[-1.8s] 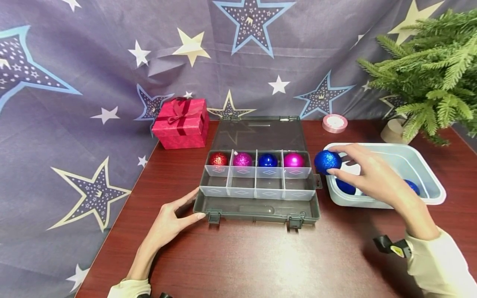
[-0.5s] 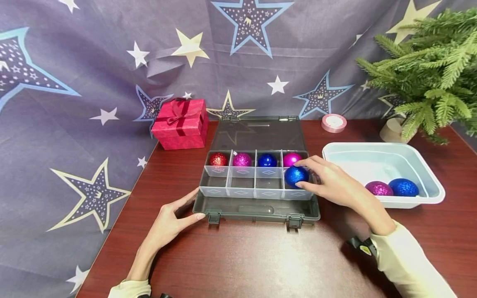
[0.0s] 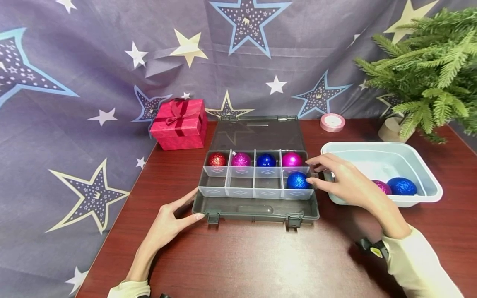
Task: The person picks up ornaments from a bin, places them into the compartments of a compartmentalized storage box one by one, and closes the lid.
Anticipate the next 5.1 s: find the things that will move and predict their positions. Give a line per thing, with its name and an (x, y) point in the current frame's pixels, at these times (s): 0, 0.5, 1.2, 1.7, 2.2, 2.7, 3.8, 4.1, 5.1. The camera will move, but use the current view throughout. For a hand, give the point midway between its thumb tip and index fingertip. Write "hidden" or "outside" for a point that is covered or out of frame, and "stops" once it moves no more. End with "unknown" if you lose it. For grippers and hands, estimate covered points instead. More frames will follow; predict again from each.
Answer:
matte blue ornament: (343, 185) (343, 185) (343, 185) (343, 184) (342, 181) (344, 170) (325, 159) (314, 162) (279, 169)
right hand: (302, 173) (330, 169) (340, 178) (335, 180) (335, 180) (342, 168) (324, 158) (312, 159) (276, 169)

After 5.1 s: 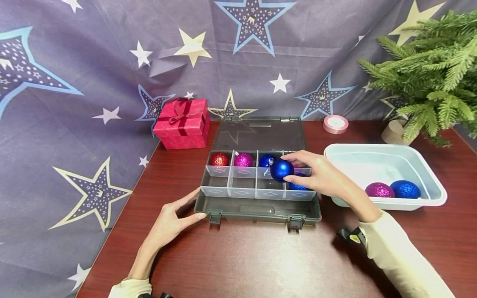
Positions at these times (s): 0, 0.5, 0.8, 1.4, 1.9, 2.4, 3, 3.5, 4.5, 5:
matte blue ornament: (282, 170) (277, 172) (268, 181) stops
pink glitter ornament: (379, 191) (379, 191) (379, 191) (379, 191) (379, 191) (379, 191) (375, 189) (368, 184) (349, 166) (341, 162)
right hand: (279, 169) (274, 172) (275, 172) (302, 167) (344, 167) (369, 180) (370, 186) (362, 181) (347, 166) (340, 163)

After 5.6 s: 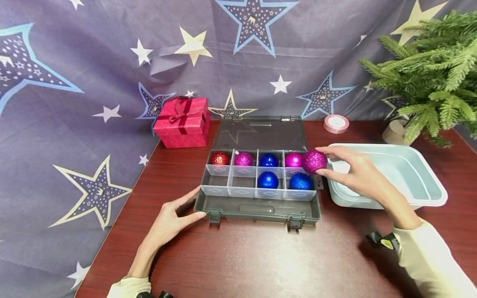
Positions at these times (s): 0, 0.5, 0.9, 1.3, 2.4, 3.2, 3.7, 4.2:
pink glitter ornament: (315, 161) (294, 161) (281, 163) (268, 166) (249, 170) (241, 180) stops
right hand: (313, 162) (292, 161) (278, 164) (266, 165) (246, 168) (268, 167) (306, 165) (344, 168)

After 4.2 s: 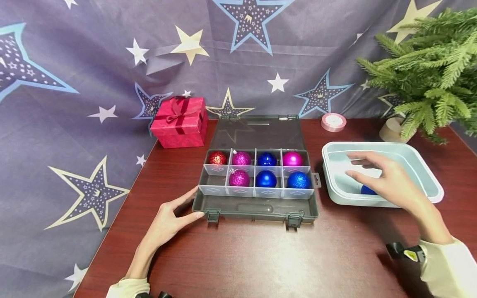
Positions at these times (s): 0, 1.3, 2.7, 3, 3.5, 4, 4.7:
blue glitter ornament: (369, 190) (373, 188) (359, 166) (353, 160) (330, 155) (302, 156) (270, 157)
right hand: (341, 166) (368, 182) (358, 165) (352, 159) (330, 154) (301, 154) (268, 154)

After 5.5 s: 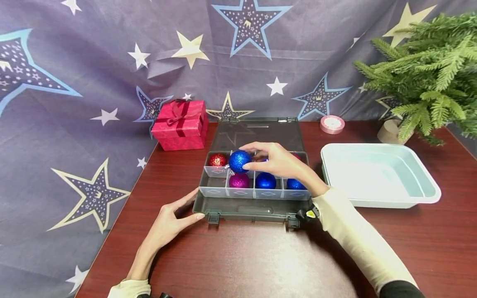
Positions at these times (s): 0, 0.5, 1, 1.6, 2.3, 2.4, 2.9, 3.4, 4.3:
blue glitter ornament: (240, 161) (228, 166) (220, 167) (214, 180) stops
left hand: (198, 201) (198, 200) (197, 200) (197, 200) (197, 200) (198, 200) (197, 196) (193, 170) (198, 123)
right hand: (238, 158) (225, 162) (216, 164) (218, 165) (246, 161) (254, 160) (289, 154) (300, 144) (300, 117)

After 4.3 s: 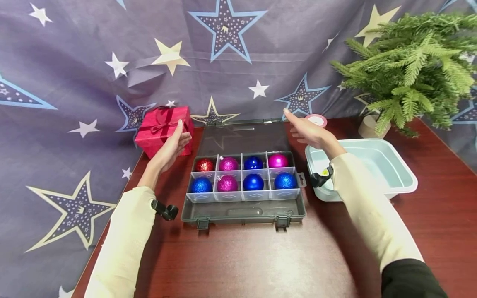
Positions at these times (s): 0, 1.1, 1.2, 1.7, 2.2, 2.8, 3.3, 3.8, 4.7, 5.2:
translucent gray storage box lid: (243, 137) (243, 137) (242, 138) (242, 137) (242, 131) (242, 125) (240, 121) (238, 119) (235, 130) (236, 149)
left hand: (181, 128) (189, 133) (190, 133) (189, 133) (186, 128) (181, 125) (175, 124) (170, 125) (164, 138) (166, 152)
right hand: (282, 117) (279, 120) (278, 121) (280, 122) (282, 117) (286, 111) (287, 108) (290, 109) (295, 127) (296, 143)

